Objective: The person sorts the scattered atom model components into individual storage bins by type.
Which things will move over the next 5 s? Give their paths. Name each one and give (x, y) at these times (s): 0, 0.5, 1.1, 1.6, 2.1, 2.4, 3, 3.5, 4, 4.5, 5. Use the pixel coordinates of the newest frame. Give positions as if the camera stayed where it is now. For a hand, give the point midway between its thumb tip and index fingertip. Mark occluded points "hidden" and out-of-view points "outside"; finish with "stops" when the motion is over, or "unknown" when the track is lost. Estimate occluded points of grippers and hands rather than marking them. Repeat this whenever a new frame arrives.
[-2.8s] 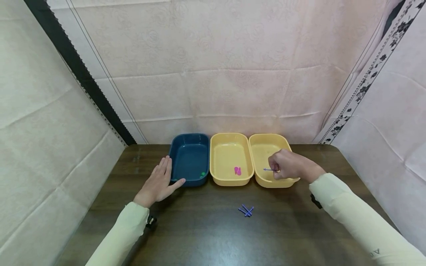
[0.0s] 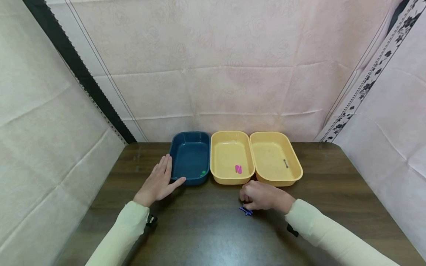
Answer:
blue model bond stick: (248, 210) hidden hidden hidden hidden (273, 169) stops
right hand: (244, 205) (244, 203) (251, 191) (264, 175) (274, 163) (274, 163) (258, 197) (252, 214) (249, 215) (248, 213) (252, 210)

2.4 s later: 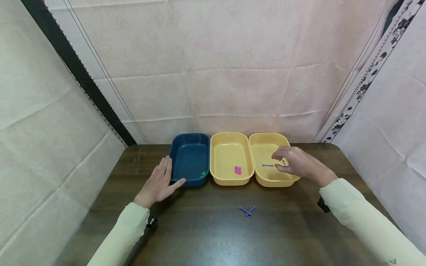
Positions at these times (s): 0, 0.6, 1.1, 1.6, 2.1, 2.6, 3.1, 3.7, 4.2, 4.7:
blue model bond stick: (245, 211) (245, 211) (245, 211) (244, 211) (244, 211) (247, 209) (259, 193) (282, 176) stops
blue model bond stick: (251, 211) (251, 211) (251, 211) (251, 211) (251, 211) (251, 211) (251, 211) (251, 211) (275, 235) (275, 209)
right hand: (273, 164) (258, 197) (251, 214) (248, 216) (248, 213) (251, 211) (263, 193) (275, 176) (275, 231) (275, 212)

